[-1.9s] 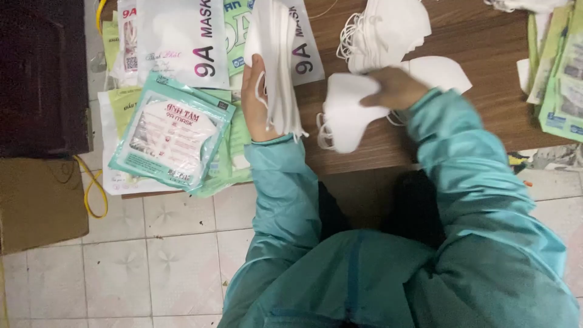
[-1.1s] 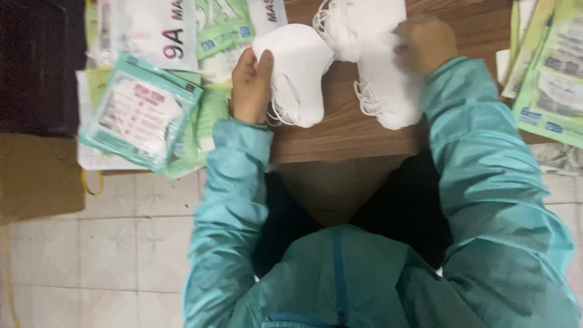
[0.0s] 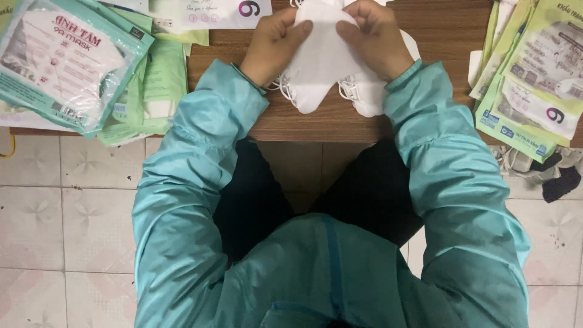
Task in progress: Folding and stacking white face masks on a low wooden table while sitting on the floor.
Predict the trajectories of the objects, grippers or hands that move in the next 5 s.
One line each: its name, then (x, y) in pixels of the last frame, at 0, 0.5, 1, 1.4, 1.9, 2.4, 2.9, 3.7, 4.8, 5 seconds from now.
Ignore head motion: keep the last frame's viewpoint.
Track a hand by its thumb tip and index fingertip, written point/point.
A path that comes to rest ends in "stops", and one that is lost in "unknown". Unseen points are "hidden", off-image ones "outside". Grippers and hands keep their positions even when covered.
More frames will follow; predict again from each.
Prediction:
stack of white face masks: (319, 53) (301, 45) (302, 43) (302, 42) (302, 42) (301, 43) (301, 43) (299, 43) (300, 51) (292, 41)
thin bunch of white face masks: (372, 87) (370, 60) (367, 53) (363, 54) (364, 56) (363, 55) (364, 55) (367, 53) hidden hidden
left hand: (307, 27)/(315, 19) (284, 9)/(292, 6) (285, 11)/(292, 3) (285, 12)/outside (286, 14)/outside (284, 15)/(290, 3) (285, 16)/(290, 5) (284, 15)/(288, 3) (282, 17)/outside (263, 7)/outside
right hand: (342, 26)/(341, 18) (369, 50)/(379, 9) (368, 47)/(377, 1) (364, 47)/outside (370, 41)/(381, 6) (380, 19)/(379, 6) (380, 22)/(379, 7) (383, 8)/outside (341, 33)/(318, 7) (338, 64)/(308, 5)

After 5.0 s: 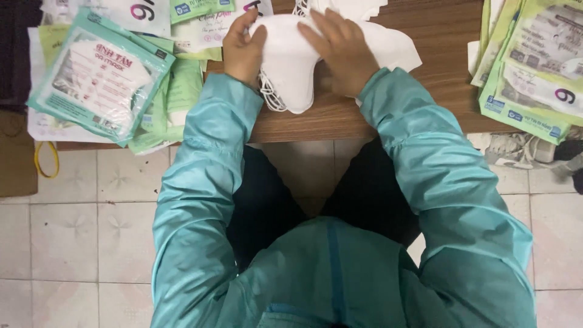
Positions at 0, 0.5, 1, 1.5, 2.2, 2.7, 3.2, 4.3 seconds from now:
stack of white face masks: (290, 59) (296, 38) (301, 45) (300, 83) (306, 42) (310, 37) (320, 43) (311, 53)
left hand: (262, 31)/(254, 11) (265, 21)/(283, 42) (270, 24)/(299, 39) (296, 58)/(298, 44) (280, 13)/outside outside/(308, 14) (290, 6)/(320, 13) (286, 21)/(320, 18)
right hand: (335, 76)/(301, 26) (308, 67)/(310, 52) (307, 78)/(307, 54) (330, 55)/(323, 11) (311, 39)/(313, 18) (315, 32)/(316, 9) (335, 4)/(318, 10) (323, 21)/(312, 23)

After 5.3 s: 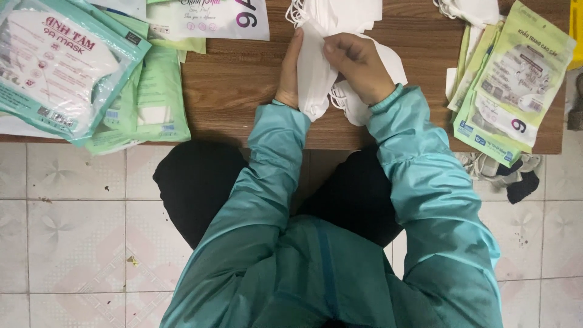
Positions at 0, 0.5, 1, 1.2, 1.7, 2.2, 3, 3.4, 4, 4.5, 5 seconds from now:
right hand: (329, 53)/(321, 49) (325, 55)/(320, 45) (329, 54)/(319, 49) (322, 59)/(318, 51) (324, 54)/(315, 50) (320, 60)/(315, 49) (318, 61)/(317, 56) (325, 68)/(317, 30) (316, 62)/(314, 50) (324, 62)/(316, 41) (320, 65)/(320, 34)

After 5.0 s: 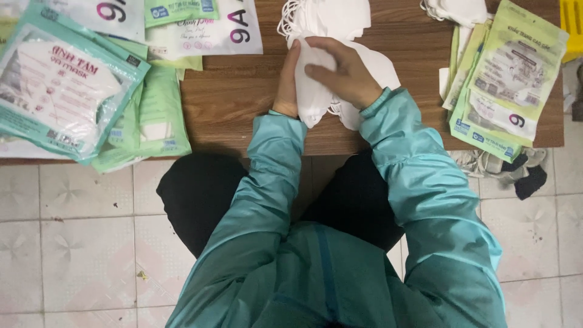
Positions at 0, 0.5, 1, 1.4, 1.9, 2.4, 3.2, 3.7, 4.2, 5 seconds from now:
stack of white face masks: (314, 82) (326, 73) (333, 69) (253, 51) (192, 57) (203, 59) (208, 60) (209, 58) (223, 58) (332, 36)
yellow-green mask pouch with clear window: (516, 73) (516, 73) (516, 73) (516, 73) (516, 73) (533, 43) (533, 37) outside (296, 65) (264, 78)
left hand: (296, 47)/(315, 41) (316, 66)/(321, 53) (324, 70)/(322, 50) (235, 53)/(248, 35) (169, 62)/(187, 32) (180, 65)/(193, 34) (185, 66)/(201, 36) (185, 65)/(206, 35) (199, 66)/(215, 36) (288, 63)/(276, 54)
right hand: (311, 72)/(308, 42) (343, 68)/(344, 26) (354, 69)/(356, 27) (454, 52)/(472, 40) (465, 61)/(472, 56) (475, 50)/(482, 58) (477, 51)/(485, 48) (494, 7)/(497, 4) (271, 15)/(268, 13) (360, 36)/(358, 18)

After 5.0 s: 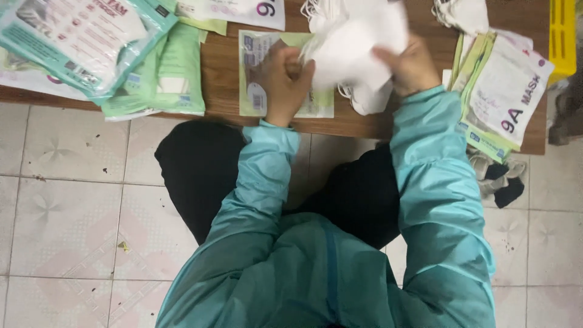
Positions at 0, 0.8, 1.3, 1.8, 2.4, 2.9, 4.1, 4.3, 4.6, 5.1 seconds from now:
stack of white face masks: (353, 47) (368, 27) (330, 53) (336, 58) (338, 54) (348, 49) (332, 65) (337, 64) (329, 67) (307, 45)
yellow-green mask pouch with clear window: (284, 75) (279, 70) (267, 70) (272, 71) (276, 65) (281, 67) (276, 63) (276, 56) (273, 53) (289, 41)
left hand: (310, 64)/(300, 54) (321, 84)/(318, 66) (304, 78)/(298, 55) (297, 62)/(295, 56) (305, 61)/(303, 49) (308, 63)/(307, 52) (307, 61)/(304, 49) (307, 61)/(306, 47) (307, 59)/(306, 43) (329, 69)/(329, 48)
right hand: (377, 53)/(377, 37) (393, 30)/(399, 14) (350, 58)/(349, 35) (359, 54)/(352, 29) (351, 60)/(351, 41) (360, 55)/(363, 34) (355, 72)/(345, 42) (347, 68)/(345, 46) (331, 73)/(331, 53) (332, 68)/(326, 58)

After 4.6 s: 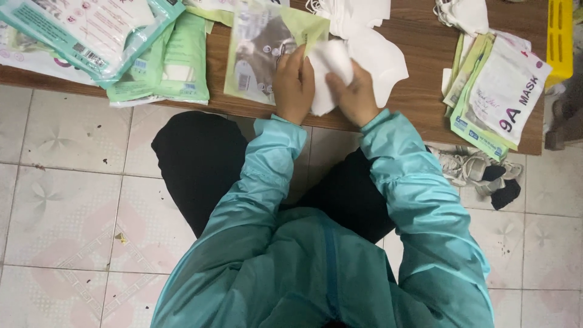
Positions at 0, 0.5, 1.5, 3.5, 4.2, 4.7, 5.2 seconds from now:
stack of white face masks: (328, 71) (307, 49) (287, 20) hidden hidden hidden hidden
yellow-green mask pouch with clear window: (273, 55) (290, 44) (284, 18) hidden hidden outside outside
left hand: (307, 62)/(306, 46) (329, 73)/(329, 52) (326, 70)/(322, 69) unknown
right hand: (330, 77)/(331, 58) (331, 72)/(325, 62) (313, 47)/(316, 31) (385, 65)/(413, 36) (376, 74)/(403, 45) (379, 92)/(400, 52) (353, 96)/(369, 48)

